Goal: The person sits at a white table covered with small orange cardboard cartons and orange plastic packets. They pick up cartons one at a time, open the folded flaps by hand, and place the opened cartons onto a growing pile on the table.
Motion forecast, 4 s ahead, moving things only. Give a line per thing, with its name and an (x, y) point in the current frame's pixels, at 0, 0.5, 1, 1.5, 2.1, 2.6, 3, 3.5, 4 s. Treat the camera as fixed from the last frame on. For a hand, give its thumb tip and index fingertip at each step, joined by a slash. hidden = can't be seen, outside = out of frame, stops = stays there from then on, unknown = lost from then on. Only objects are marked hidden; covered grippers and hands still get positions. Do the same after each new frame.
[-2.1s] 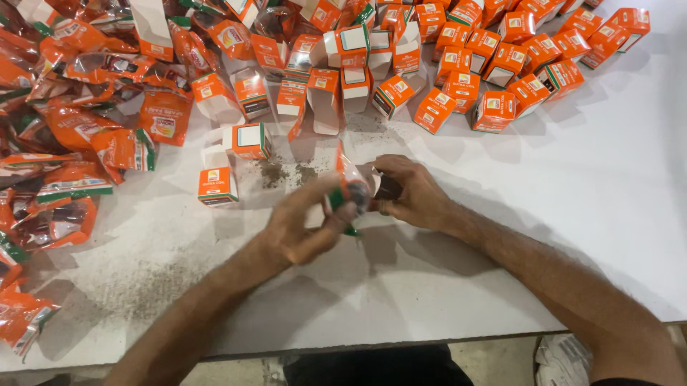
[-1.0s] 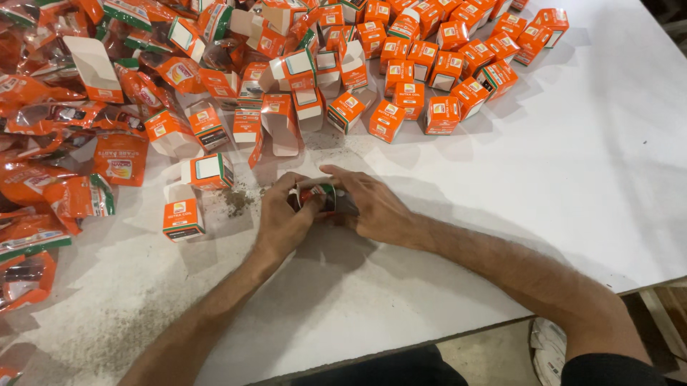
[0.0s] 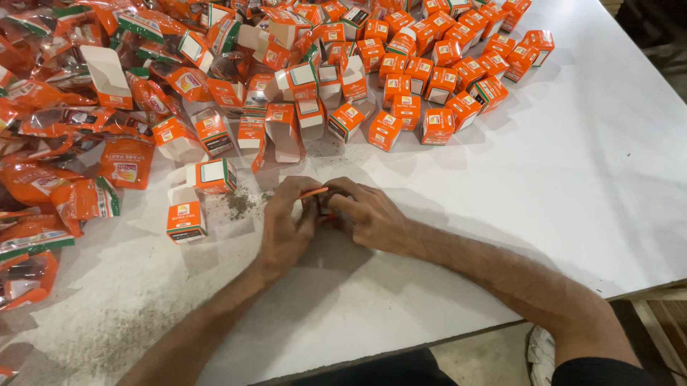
small orange carton: (319, 203) (330, 201) (321, 206) (368, 128) (393, 130) stops
small orange carton: (213, 176) (213, 176) (213, 176) (222, 165) (320, 207) (314, 218) (315, 206) (319, 214) (311, 214)
orange and green plastic packet: (126, 163) (126, 163) (126, 163) (126, 163) (126, 145) (161, 174) (315, 215) (317, 210) (304, 211)
left hand: (313, 200)/(315, 188) (323, 216)/(320, 204) (325, 225)/(323, 212) (231, 187)/(221, 148) (161, 146)/(123, 120) (178, 202)/(162, 188) (308, 232)/(311, 209) (316, 216)/(313, 204) (308, 207)/(300, 209)
right hand: (338, 224)/(329, 202) (343, 220)/(335, 187) (338, 220)/(325, 177) (345, 182)/(347, 142) (323, 230)/(313, 180) (325, 238)/(314, 201) (330, 239)/(316, 201) (328, 237)/(316, 198) (324, 234)/(320, 188)

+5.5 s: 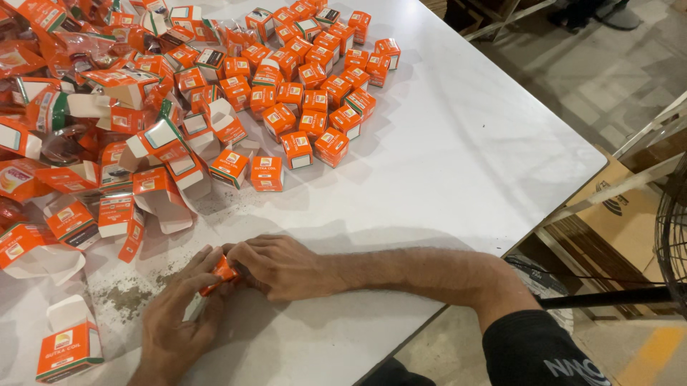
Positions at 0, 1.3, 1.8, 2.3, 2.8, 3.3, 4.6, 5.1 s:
small orange carton: (220, 274) (282, 147) (273, 152) stops
small orange carton: (117, 214) (117, 214) (117, 214) (116, 217) (230, 251) (232, 269) (236, 263) (221, 269)
orange and green plastic packet: hidden hidden outside outside outside outside (217, 267) (212, 269)
open orange carton: (34, 252) (34, 252) (34, 252) (34, 252) (34, 252) (34, 252) (130, 258) (92, 265)
left hand: (216, 293)/(217, 276) (223, 287)/(206, 264) (225, 279)/(211, 257) (133, 238)/(112, 221) (75, 243)/(76, 227) (24, 249)/outside (227, 274)/(199, 258) (221, 269)/(215, 255)
right hand: (243, 283)/(234, 260) (267, 188)/(262, 148) (273, 180)/(261, 146) (248, 246)/(225, 218) (249, 273)/(220, 228) (242, 294)/(222, 256) (244, 287)/(221, 253) (250, 282)/(222, 242)

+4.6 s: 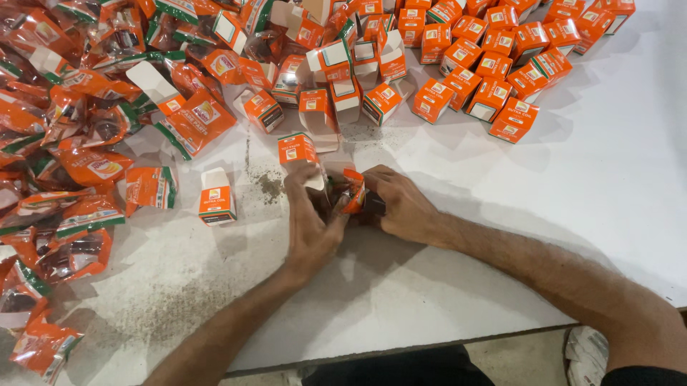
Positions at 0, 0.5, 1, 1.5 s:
small orange carton: (360, 196) (346, 196) (346, 197) (353, 199)
open orange carton: (301, 157) (287, 150) stops
left hand: (347, 203)/(329, 181) (342, 197)/(342, 183) (339, 191)/(341, 191) (352, 218)/(352, 193)
right hand: (358, 220)/(349, 183) (363, 218)/(354, 173) (364, 217)/(349, 190) (373, 215)/(365, 185)

